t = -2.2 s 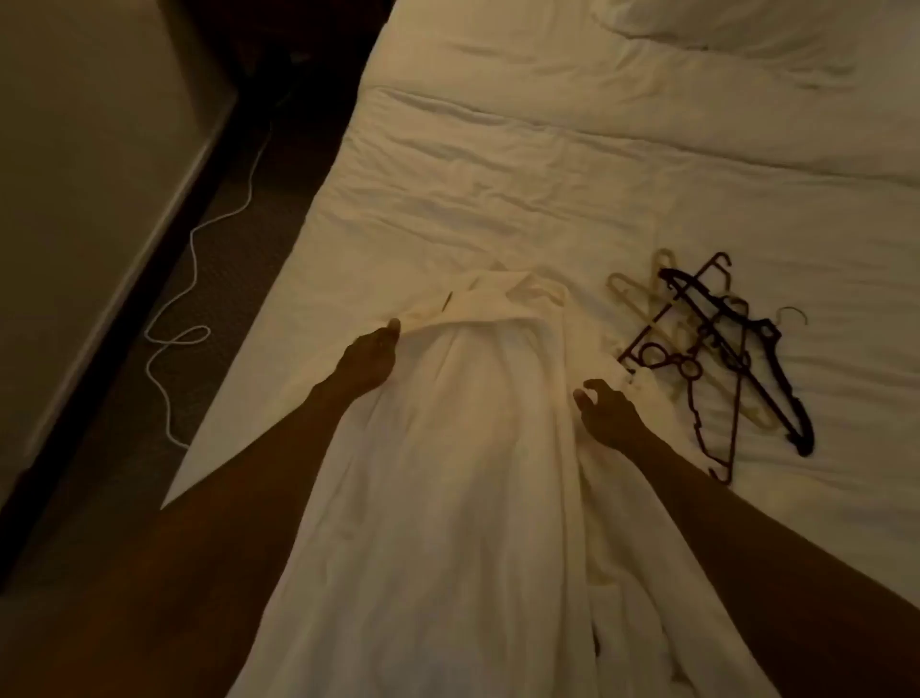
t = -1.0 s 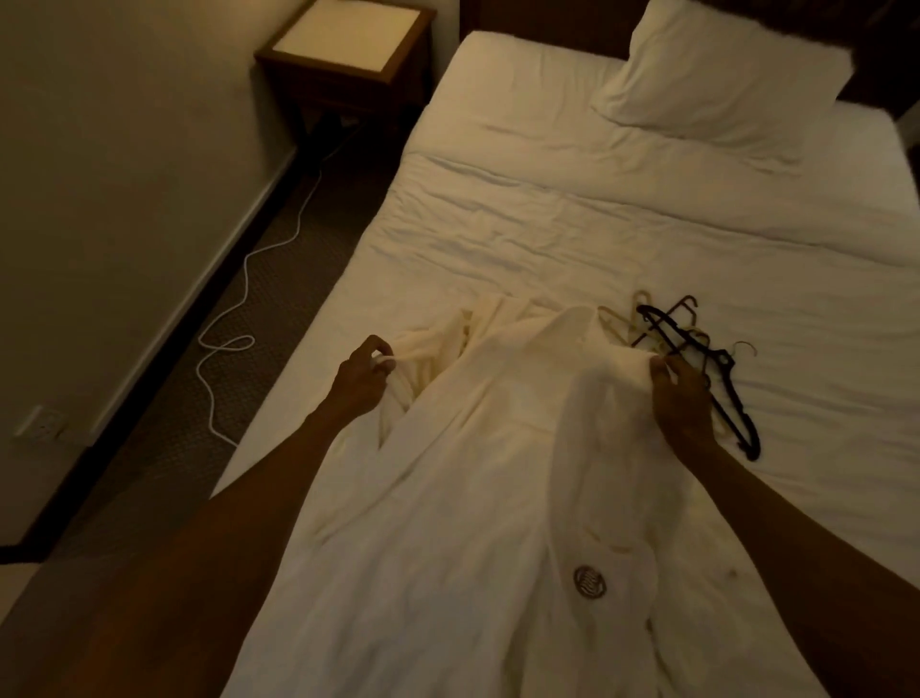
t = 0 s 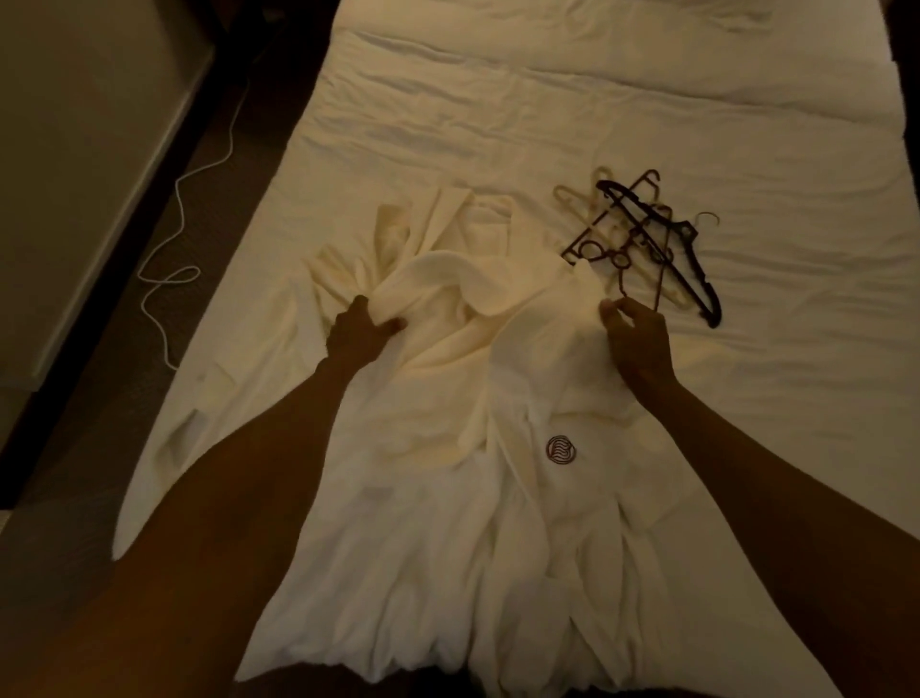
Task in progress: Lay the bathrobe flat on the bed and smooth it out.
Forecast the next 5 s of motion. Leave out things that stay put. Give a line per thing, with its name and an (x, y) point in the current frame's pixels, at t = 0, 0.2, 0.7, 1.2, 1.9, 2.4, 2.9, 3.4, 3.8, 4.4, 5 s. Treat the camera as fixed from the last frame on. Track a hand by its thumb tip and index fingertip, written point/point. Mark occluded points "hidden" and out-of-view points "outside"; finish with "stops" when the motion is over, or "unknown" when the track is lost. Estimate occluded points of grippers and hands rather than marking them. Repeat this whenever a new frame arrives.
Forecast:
white bathrobe with round logo: (482, 468) (472, 479) (476, 467) (502, 473) outside hidden hidden hidden hidden outside outside
left hand: (405, 319)/(364, 304) (461, 361)/(433, 324) (444, 300)/(414, 276) (487, 266)/(483, 280) outside unknown
right hand: (607, 300)/(596, 314) (611, 274)/(602, 288) (613, 299)/(613, 308) (652, 296)/(646, 311) outside unknown

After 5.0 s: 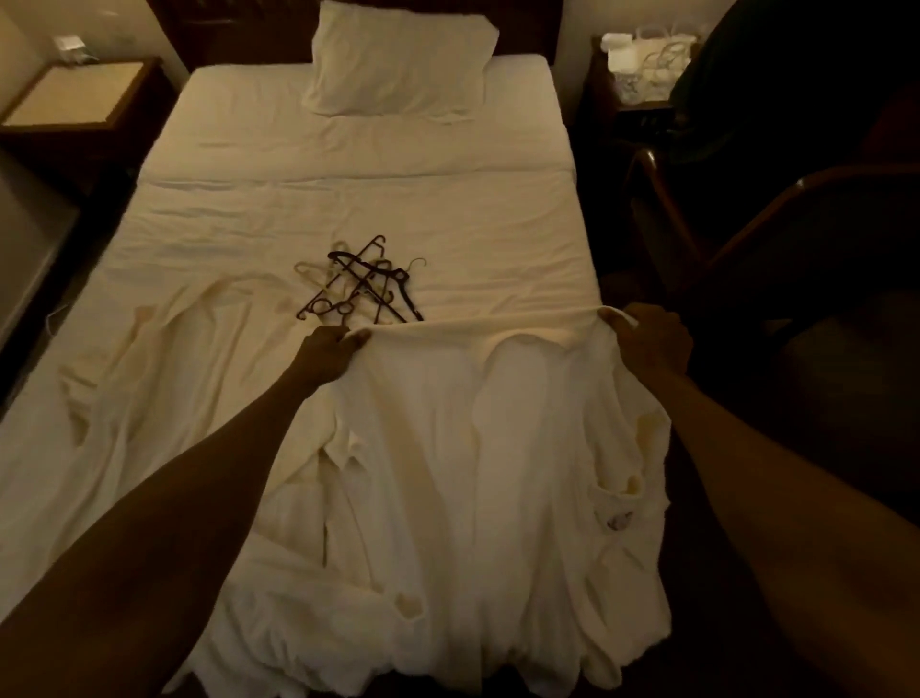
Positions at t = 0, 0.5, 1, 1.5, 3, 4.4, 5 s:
white bathrobe with round logo: (496, 496) (502, 454) (498, 461) (493, 494) (462, 527) (463, 574) (513, 555)
left hand: (367, 328)/(357, 357) (408, 324)/(397, 340) (403, 348)/(384, 356) (386, 421)/(372, 405) (286, 436)/(272, 425) (244, 505)/(239, 495) (525, 506)/(516, 504)
right hand: (605, 303)/(624, 338) (565, 302)/(580, 319) (531, 330)/(543, 334) (484, 388)/(494, 395) (492, 412)/(501, 405) (483, 472)/(496, 465) (549, 545)/(577, 527)

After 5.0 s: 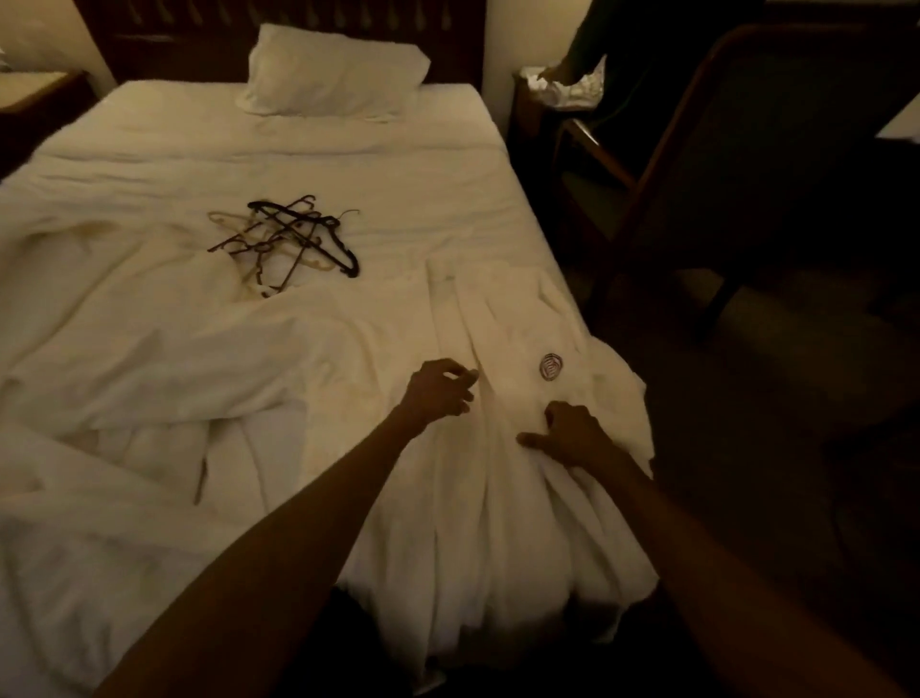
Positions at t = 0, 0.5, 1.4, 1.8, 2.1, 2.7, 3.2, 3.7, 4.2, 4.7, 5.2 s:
white bathrobe with round logo: (467, 453) (475, 470) (458, 480) (454, 499) (459, 506) (474, 438) (484, 410) (492, 421) (494, 460) (487, 464) (489, 471)
left hand: (477, 375)/(467, 386) (463, 360)/(453, 366) (439, 446)/(446, 450) (440, 427)/(438, 453) (427, 502)/(417, 480) (509, 348)/(496, 337) (539, 316)/(519, 313) (547, 327)/(538, 322) (559, 441)/(529, 388) (508, 434)/(515, 400) (502, 424)/(520, 397)
right hand: (514, 435)/(547, 421) (515, 513)/(529, 483) (518, 457)/(526, 464) (510, 494)/(580, 454) (549, 525)/(582, 495) (589, 362)/(629, 348) (696, 277)/(696, 279) (615, 366)/(619, 405) (620, 414)/(611, 429) (545, 425)/(535, 443) (585, 384)/(581, 407)

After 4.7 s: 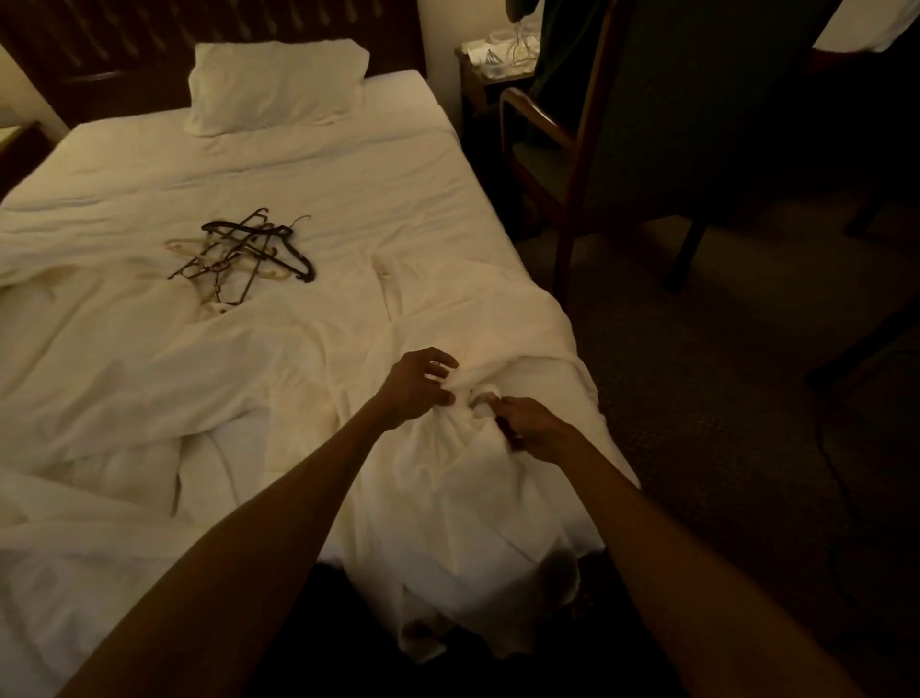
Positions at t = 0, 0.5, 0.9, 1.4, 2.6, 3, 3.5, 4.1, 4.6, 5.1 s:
white bathrobe with round logo: (431, 439) (431, 444) (438, 438) (446, 437) (449, 447) (454, 455) (458, 447) (457, 460) (388, 472) (367, 459)
left hand: (450, 408)/(454, 375) (442, 400)/(457, 371) (500, 382)/(498, 365) (494, 369)/(488, 364) (491, 309)/(495, 318) (518, 314)/(508, 311) (478, 310)/(485, 290) (475, 265)/(470, 270) (318, 366)/(319, 347) (288, 458)/(285, 475)
right hand: (486, 395)/(483, 413) (515, 349)/(517, 372) (510, 334)/(511, 355) (523, 367)/(515, 378) (523, 373)/(514, 392) (556, 219)/(552, 243) (587, 274)/(579, 256) (570, 235)/(575, 239) (452, 230)/(480, 257) (352, 456)/(382, 441)

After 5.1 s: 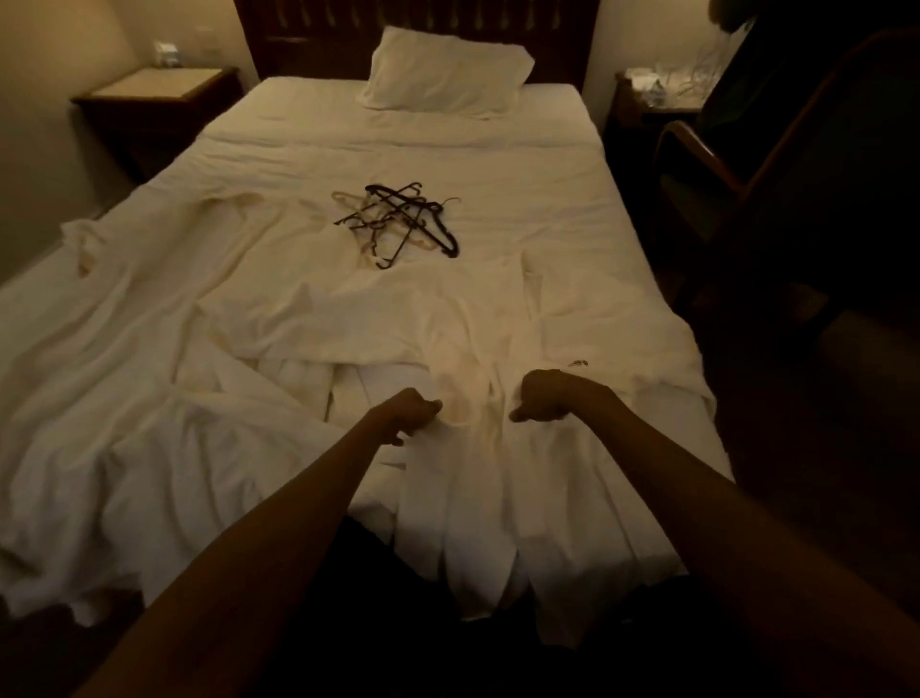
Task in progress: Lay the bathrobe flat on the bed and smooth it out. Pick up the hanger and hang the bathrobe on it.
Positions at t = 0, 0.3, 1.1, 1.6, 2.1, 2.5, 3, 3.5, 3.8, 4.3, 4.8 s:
white bathrobe with round logo: (510, 425) (511, 424) (520, 428) (513, 426) (508, 423) (517, 415) (518, 416) (517, 423) (510, 396) stops
left hand: (442, 403)/(429, 418) (429, 364)/(444, 410) (470, 423)/(457, 434) (412, 381)/(427, 380) (380, 272)/(378, 269) (466, 135)/(475, 133) (565, 210)/(586, 199) (516, 299)/(518, 291) (496, 339)/(496, 332) (398, 245)/(390, 244) (393, 248)/(370, 253)
right hand: (509, 416)/(532, 412) (449, 430)/(479, 420) (511, 437)/(522, 417) (518, 432)/(524, 411) (514, 420)/(521, 403) (538, 348)/(554, 317) (562, 263)/(559, 232) (632, 331)/(637, 330) (599, 350)/(601, 327) (492, 269)/(498, 261) (458, 271)/(462, 263)

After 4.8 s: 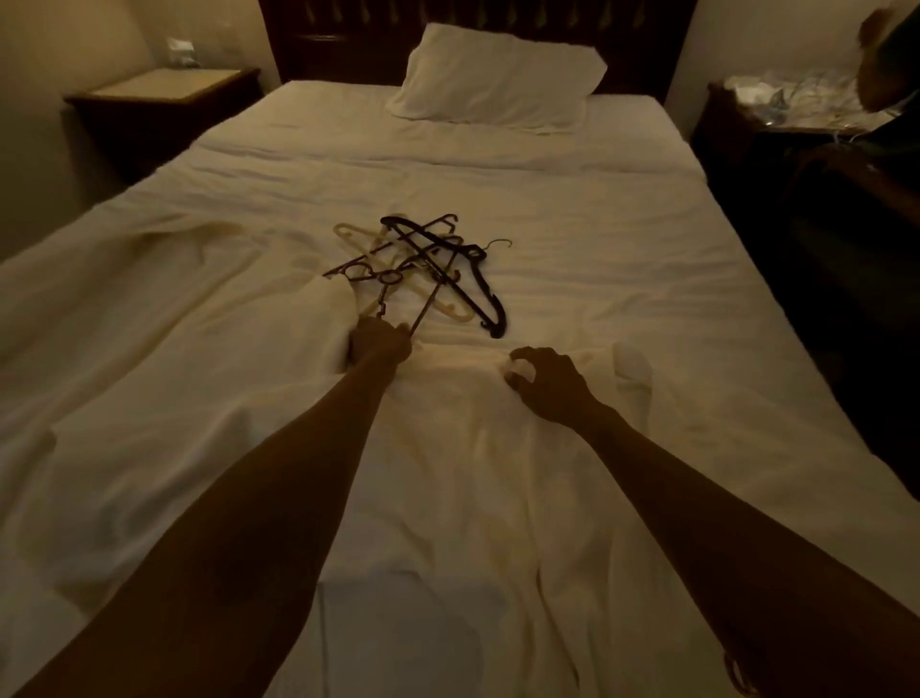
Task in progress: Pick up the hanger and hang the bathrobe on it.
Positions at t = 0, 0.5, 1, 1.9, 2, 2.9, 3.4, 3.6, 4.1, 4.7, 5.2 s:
white bathrobe with round logo: (582, 533) (582, 533) (582, 533) (582, 533) (582, 533) (581, 556) (572, 545) (580, 541) (581, 525) (597, 535) (598, 535)
dark red plastic hanger: (413, 291) (426, 292) (364, 267) (650, 539) (650, 528) (492, 392) (522, 371) (539, 353) (546, 340) (570, 355) (586, 394)
left hand: (405, 323)/(371, 326) (424, 339)/(389, 339) (355, 285)/(329, 274) (462, 385)/(512, 395) (476, 376)/(528, 392) (563, 378)/(560, 379) (580, 383)/(593, 381) (595, 362)/(611, 360) (604, 324)/(612, 323) (624, 315)/(615, 322) (612, 340)/(589, 341)
right hand: (506, 374)/(512, 356) (490, 397)/(511, 366) (485, 400)/(509, 386) (777, 388)/(743, 402) (763, 401)/(735, 412) (652, 385)/(634, 380) (633, 374)/(636, 367) (638, 370)/(641, 366) (678, 354)/(675, 343) (731, 382)/(710, 369) (719, 369)/(711, 358)

